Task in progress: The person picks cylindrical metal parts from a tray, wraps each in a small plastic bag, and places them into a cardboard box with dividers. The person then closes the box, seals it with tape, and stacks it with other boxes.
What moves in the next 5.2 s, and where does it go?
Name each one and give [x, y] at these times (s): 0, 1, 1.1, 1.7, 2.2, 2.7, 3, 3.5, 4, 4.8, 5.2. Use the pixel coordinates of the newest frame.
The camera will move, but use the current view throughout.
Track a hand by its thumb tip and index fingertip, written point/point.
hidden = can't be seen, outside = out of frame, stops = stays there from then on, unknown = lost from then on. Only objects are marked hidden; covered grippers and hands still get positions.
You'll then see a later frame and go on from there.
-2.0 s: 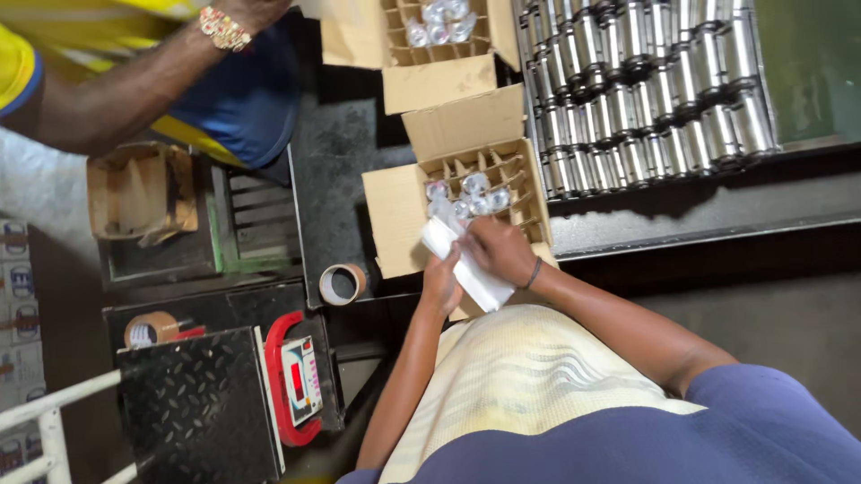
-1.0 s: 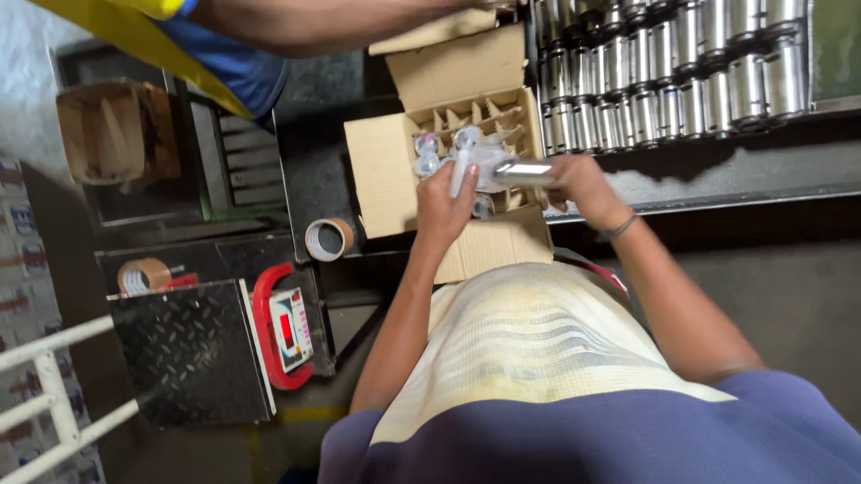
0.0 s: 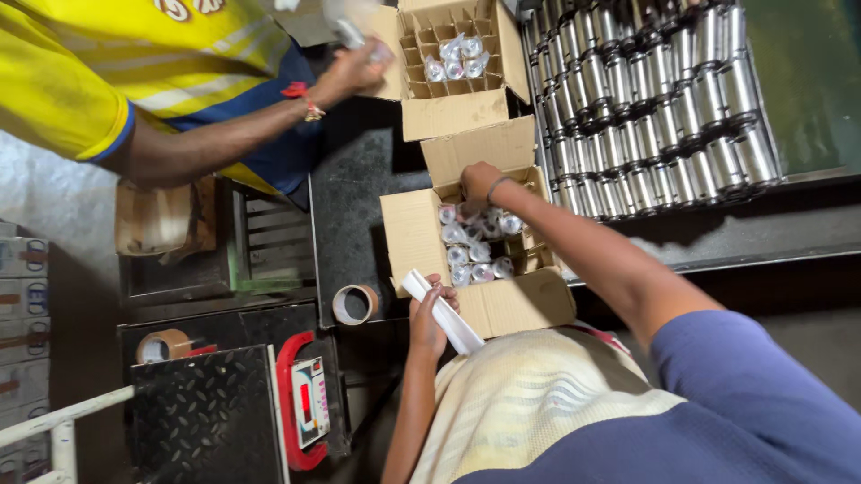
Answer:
stack of small plastic bags: [443, 312] [456, 255] [454, 256] [508, 267] [448, 317] [452, 300] [468, 288] [471, 259] [495, 282] [470, 291] [518, 276]
shiny metal cylinder: hidden hidden hidden [525, 258] [463, 200] [453, 203] stops
small clear plastic bag: hidden [476, 250] [479, 238] [484, 232] [449, 195] [453, 203] stops
shiny metal cylinder: hidden hidden hidden hidden hidden hidden [669, 194] [662, 191] [521, 239] [477, 201] [477, 201]
small clear plastic bag: hidden hidden hidden hidden hidden hidden [527, 271] [511, 250] [502, 255] [477, 201] [477, 201]
left hand: [439, 288]/[442, 282] [472, 258]/[468, 257] [470, 255]/[461, 257] [513, 254]/[511, 251] [437, 275]/[446, 286] [448, 270]/[450, 263] [487, 255]/[481, 253] [490, 252]/[480, 261] [504, 257]/[503, 254] [460, 269]/[463, 257] [504, 247]/[504, 228]
right hand: [464, 217]/[469, 203] [571, 217]/[586, 193] [585, 185]/[611, 167] [535, 263]/[532, 246] [466, 214]/[467, 192] [469, 225]/[474, 222] [519, 247]/[533, 246] [619, 219]/[646, 211] [528, 257]/[515, 248] [479, 256]/[480, 248] [530, 239]/[533, 235]

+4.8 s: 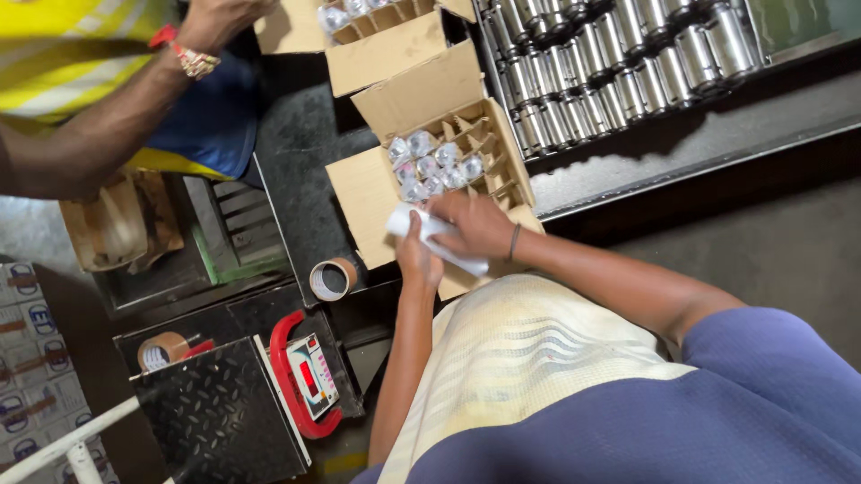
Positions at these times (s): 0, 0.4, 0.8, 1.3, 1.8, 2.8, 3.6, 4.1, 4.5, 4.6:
stack of small plastic bags: [437, 239] [485, 214] [465, 187] [466, 202] [453, 183] [437, 257] [456, 239] [460, 236] [450, 247] [455, 236]
small clear plastic bag: hidden [477, 166] [500, 188] [504, 200] [493, 161] [420, 139] [443, 136] stops
left hand: [426, 217]/[428, 204] [467, 186]/[464, 165] [478, 175]/[469, 189] [481, 186]/[474, 197] [468, 190]/[460, 203] [417, 221]/[419, 220] [457, 212]/[462, 200] [458, 210]/[463, 197] [451, 219]/[455, 211] [453, 208]/[455, 199]
right hand: [436, 203]/[436, 193] [488, 173]/[492, 168] [524, 112]/[529, 91] [515, 133]/[524, 110] [637, 121]/[690, 69] [430, 145]/[427, 126] [653, 81]/[701, 26] unknown

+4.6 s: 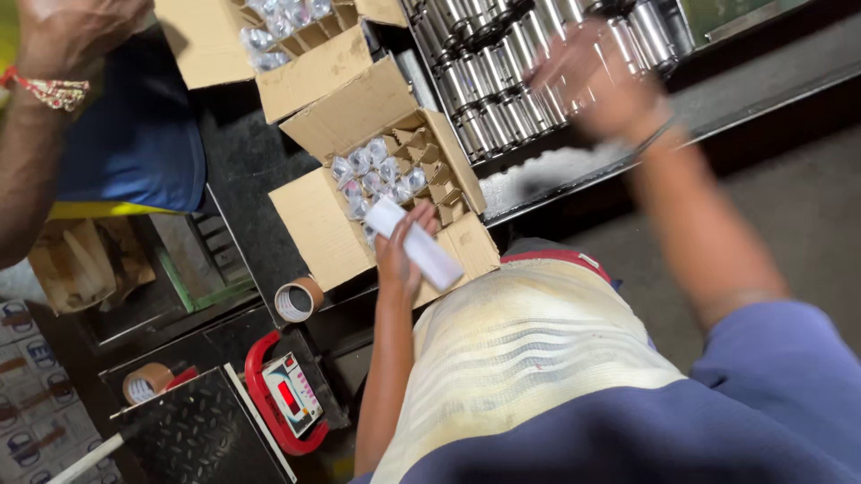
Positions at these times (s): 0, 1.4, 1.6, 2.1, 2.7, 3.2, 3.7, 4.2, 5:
stack of small plastic bags: [413, 243] [422, 203] [432, 194] [398, 238] [405, 232] [422, 181] [438, 196] [374, 213] [442, 230]
shiny metal cylinder: hidden [616, 49] [506, 161] [435, 160] [411, 159] stops
small clear plastic bag: hidden [450, 183] [452, 182] [404, 153] [411, 159] stops
small clear plastic bag: hidden hidden hidden hidden hidden [458, 188] [464, 172] [401, 197] [410, 204]
left hand: [407, 216]/[410, 205] [434, 188]/[436, 192] [447, 186]/[450, 189] [398, 212]/[404, 214] [400, 212]/[399, 194] [438, 181]/[445, 189] [454, 204]/[447, 199] [398, 206]/[392, 204] [431, 231]/[433, 217]

